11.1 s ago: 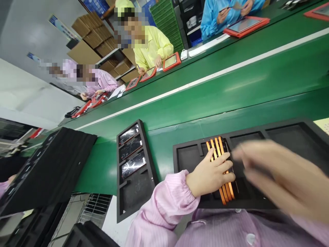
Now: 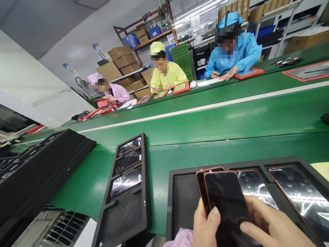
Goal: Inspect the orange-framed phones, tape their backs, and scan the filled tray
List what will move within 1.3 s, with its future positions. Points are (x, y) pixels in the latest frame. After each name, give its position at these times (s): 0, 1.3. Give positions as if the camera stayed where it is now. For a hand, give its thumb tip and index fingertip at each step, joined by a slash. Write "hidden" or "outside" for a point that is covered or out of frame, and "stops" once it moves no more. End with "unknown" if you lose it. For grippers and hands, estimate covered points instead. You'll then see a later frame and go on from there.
orange-framed phone: (203, 185) (227, 218)
left hand: (218, 207)/(220, 192) (220, 203)/(224, 203)
right hand: (239, 214)/(236, 209) outside

